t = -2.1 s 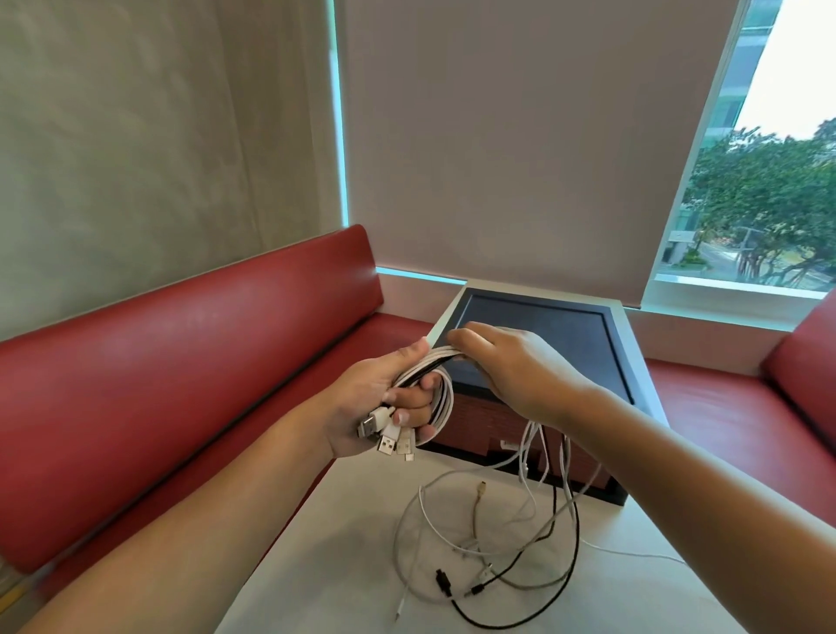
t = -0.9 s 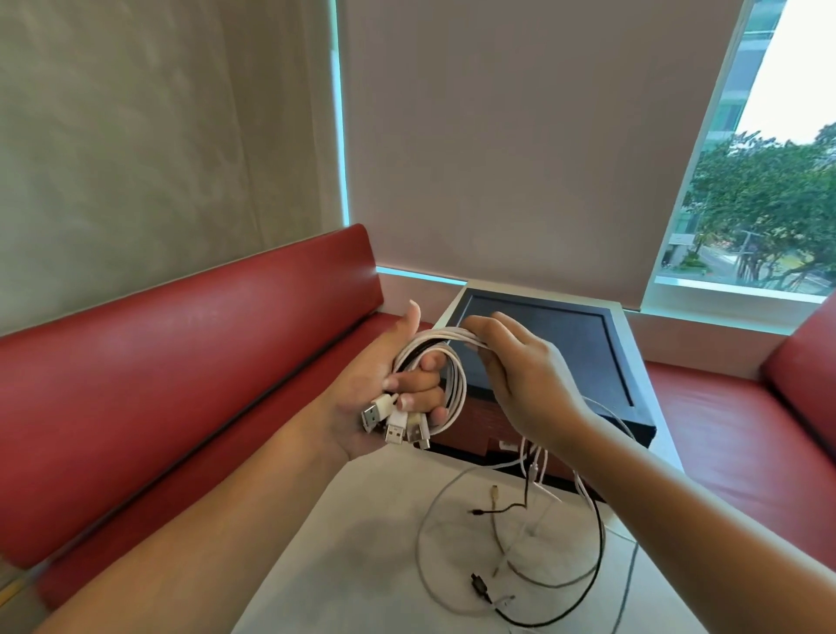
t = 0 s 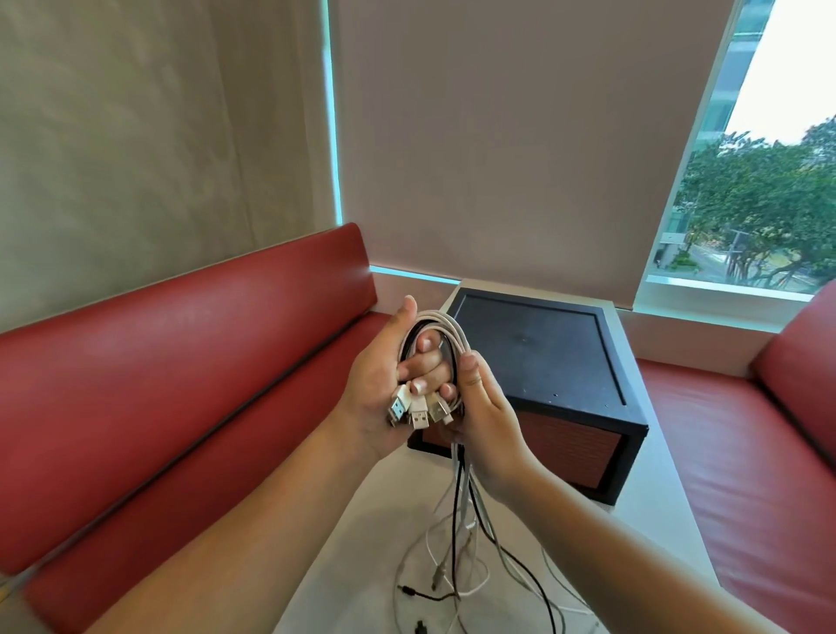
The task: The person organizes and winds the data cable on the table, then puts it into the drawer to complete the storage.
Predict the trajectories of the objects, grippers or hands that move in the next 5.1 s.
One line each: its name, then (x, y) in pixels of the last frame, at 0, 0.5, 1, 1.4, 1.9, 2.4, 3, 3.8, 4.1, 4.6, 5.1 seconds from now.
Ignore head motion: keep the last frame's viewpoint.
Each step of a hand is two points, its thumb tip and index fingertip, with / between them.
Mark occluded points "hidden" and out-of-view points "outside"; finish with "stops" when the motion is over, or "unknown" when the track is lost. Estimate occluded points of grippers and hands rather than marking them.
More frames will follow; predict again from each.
bundle of white and black cables: (435, 369) (431, 389) (425, 404) (431, 432) (435, 438) (429, 435) (431, 414) (444, 404) (442, 407) (440, 409) (454, 406)
left hand: (413, 295)/(427, 351) (433, 327)/(425, 380) (432, 344)/(429, 394) (440, 380)/(430, 420) (439, 379)/(437, 431) (435, 378)/(427, 428) (425, 349)/(421, 399) (446, 352)/(431, 380) (433, 357)/(445, 389) (413, 352)/(440, 378) (417, 360)/(455, 373)
right hand: (459, 341)/(427, 364) (448, 327)/(454, 358) (450, 343)/(457, 356) (454, 387)/(443, 384) (464, 390)/(448, 375) (454, 377)/(444, 382) (455, 368)/(433, 394) (473, 405)/(449, 421) (464, 415)/(444, 422) (438, 475)/(437, 393) (422, 436)/(455, 380)

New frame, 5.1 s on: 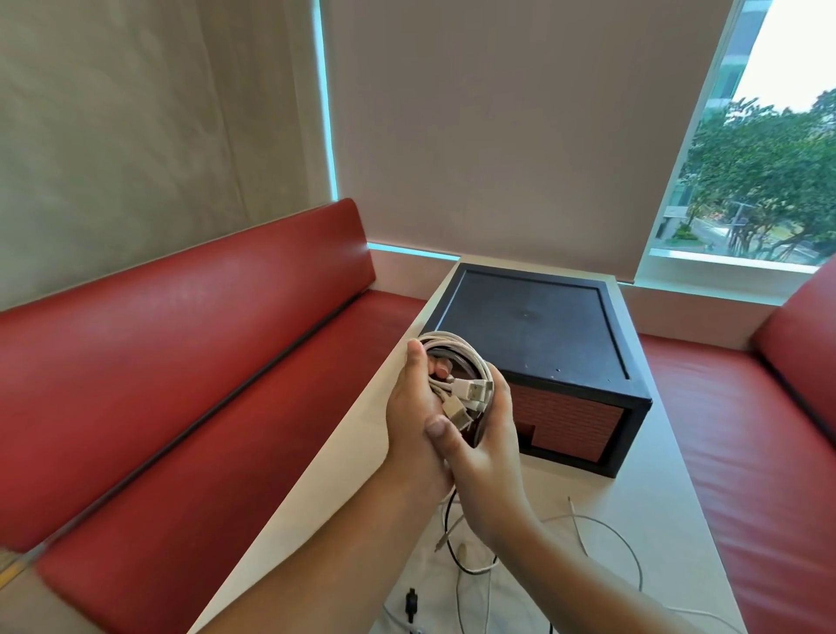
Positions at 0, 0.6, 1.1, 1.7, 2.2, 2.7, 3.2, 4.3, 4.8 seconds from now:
bundle of white and black cables: (456, 383) (470, 368) (458, 407) (462, 413) (454, 421) (460, 441) (469, 430) (465, 422) (457, 424)
left hand: (417, 336)/(456, 349) (458, 365)/(480, 354) (463, 410)/(452, 411) (449, 411)/(448, 419) (451, 400)/(446, 420) (491, 467)/(485, 451) (471, 445)/(483, 418) (509, 450)/(492, 400) (491, 431)/(487, 409)
right hand: (423, 414)/(456, 356) (478, 362)/(474, 343) (451, 399)/(438, 373) (447, 429)/(452, 383) (450, 395)/(460, 355) (445, 414)/(446, 382) (456, 401)/(458, 370) (435, 399)/(446, 375) (429, 399)/(444, 370)

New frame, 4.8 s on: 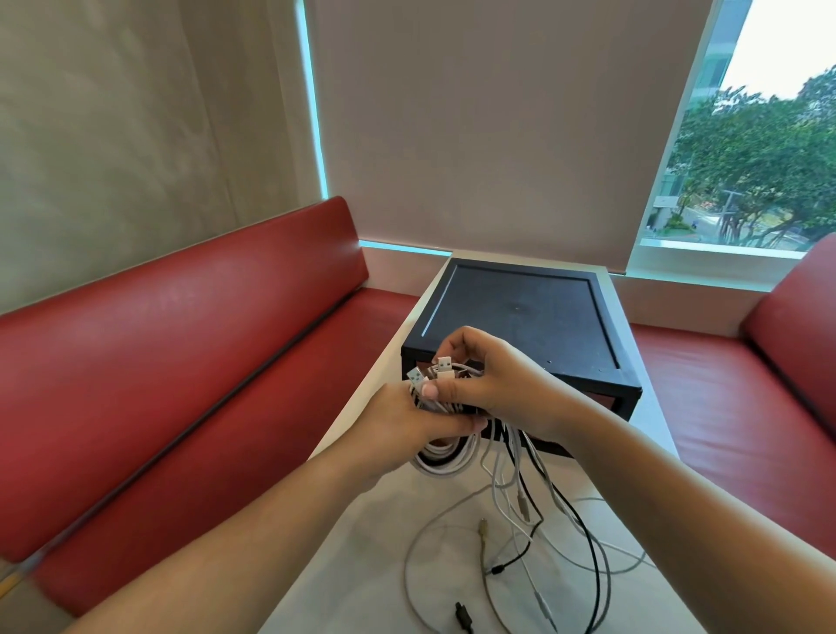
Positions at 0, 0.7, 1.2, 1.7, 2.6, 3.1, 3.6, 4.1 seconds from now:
bundle of white and black cables: (447, 418) (443, 424) (451, 380) (455, 377) (436, 366) (437, 365) (436, 343) (443, 348)
left hand: (481, 424)/(476, 403) (477, 432)/(484, 402) (416, 336)/(444, 348) (434, 322)/(450, 347) (415, 307)/(403, 358) (416, 309)/(404, 355) (385, 301)/(419, 336) (390, 301)/(433, 323)
right hand: (417, 394)/(433, 365) (407, 398)/(423, 381) (447, 348)/(451, 346) (431, 357)/(439, 345) (481, 337)/(452, 317) (467, 341)/(438, 333) (421, 368)/(426, 324) (431, 345)/(431, 328)

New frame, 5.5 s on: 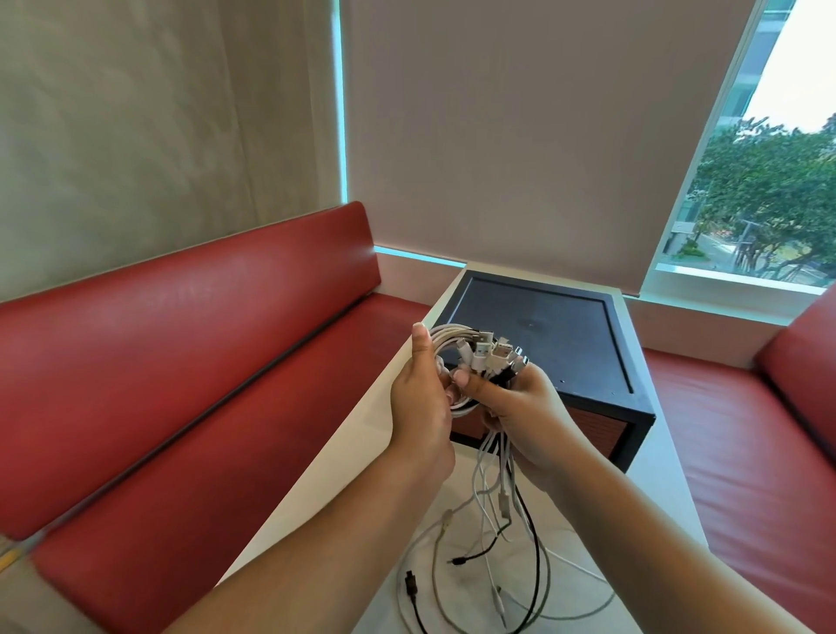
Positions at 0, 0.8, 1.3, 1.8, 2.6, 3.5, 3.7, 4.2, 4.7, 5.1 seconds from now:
bundle of white and black cables: (470, 366) (468, 423) (478, 475) (466, 494) (452, 448) (471, 402) (475, 402) (481, 402) (487, 397) (494, 384)
left hand: (418, 325)/(459, 359) (454, 329)/(478, 402) (511, 437)/(495, 459) (484, 481)/(485, 498) (448, 450)/(453, 455) (471, 385)/(494, 388) (473, 386)/(494, 386) (480, 383)/(491, 386) (439, 369)/(486, 388) (501, 447)/(498, 401)
right hand: (457, 377)/(450, 358) (472, 424)/(458, 367) (475, 476)/(451, 405) (472, 491)/(449, 422) (477, 408)/(480, 417) (482, 380)/(482, 361) (492, 373)/(485, 365) (499, 383)/(490, 365) (509, 380)/(500, 364) (510, 373)/(501, 359)

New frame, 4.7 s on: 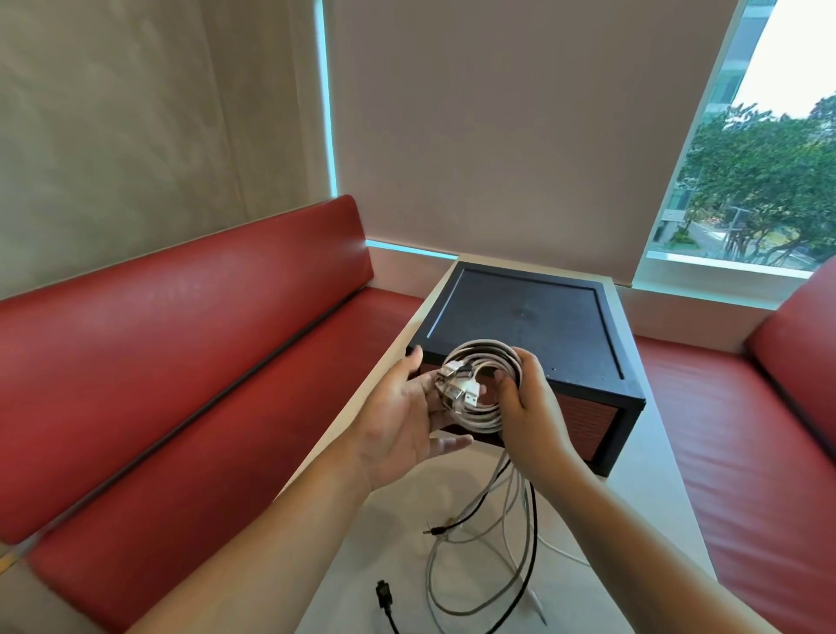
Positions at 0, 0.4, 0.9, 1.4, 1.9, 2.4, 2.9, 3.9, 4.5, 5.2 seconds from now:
bundle of white and black cables: (478, 386) (484, 373) (480, 367) (457, 378) (440, 425) (434, 424) (435, 403) (444, 373) (473, 355) (472, 413)
left hand: (429, 359)/(477, 378) (492, 435)/(488, 389) (457, 362)/(483, 377) (407, 320)/(481, 354) (472, 438)/(468, 424) (439, 410)/(457, 405) (439, 396)/(436, 389) (444, 355)/(459, 367) (481, 358)/(522, 355) (469, 411)/(486, 401)
right hand: (499, 369)/(490, 353) (500, 361)/(491, 348) (495, 361)/(482, 350) (475, 370)/(467, 351) (451, 410)/(438, 360) (449, 401)/(432, 372) (478, 377)/(447, 364) (431, 430)/(486, 337) (456, 361)/(492, 313) (455, 422)/(454, 363)

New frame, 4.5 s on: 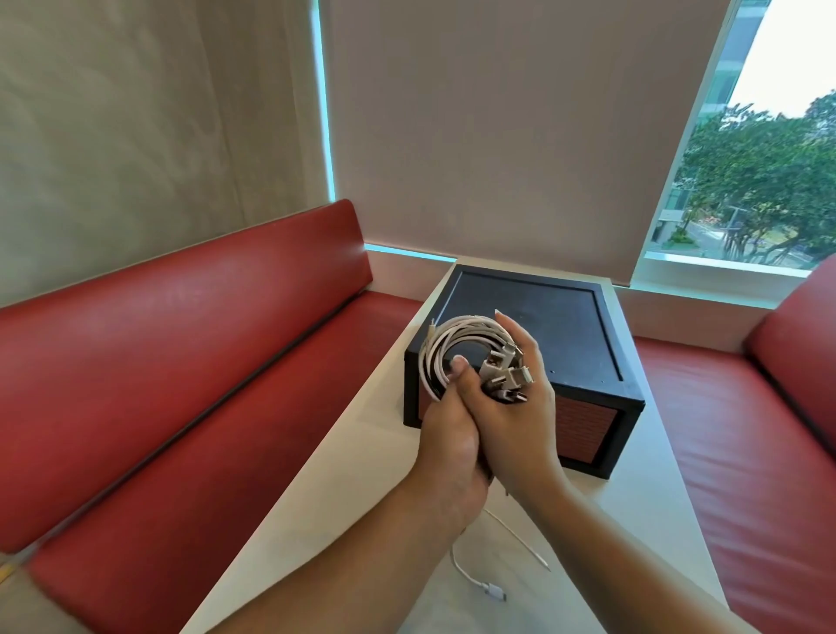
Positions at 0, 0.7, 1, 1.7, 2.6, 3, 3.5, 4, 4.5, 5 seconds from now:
bundle of white and black cables: (470, 359) (470, 418) (472, 426) (438, 410) (460, 392) (476, 384) (478, 368) (466, 369) (449, 384) (449, 384)
left hand: (479, 363)/(519, 359) (466, 416)/(484, 405) (472, 424)/(489, 415) (434, 399)/(445, 404) (465, 387)/(472, 397) (483, 446)/(483, 401) (482, 399)/(492, 387) (417, 327)/(464, 363) (426, 355)/(439, 370) (428, 332)/(454, 366)
right hand: (453, 366)/(488, 317) (453, 427)/(451, 367) (458, 434)/(446, 378) (475, 402)/(459, 385) (474, 383)/(475, 358) (484, 382)/(480, 363) (479, 373)/(471, 360) (466, 372)/(464, 357) (453, 381)/(458, 362) (456, 390)/(466, 340)

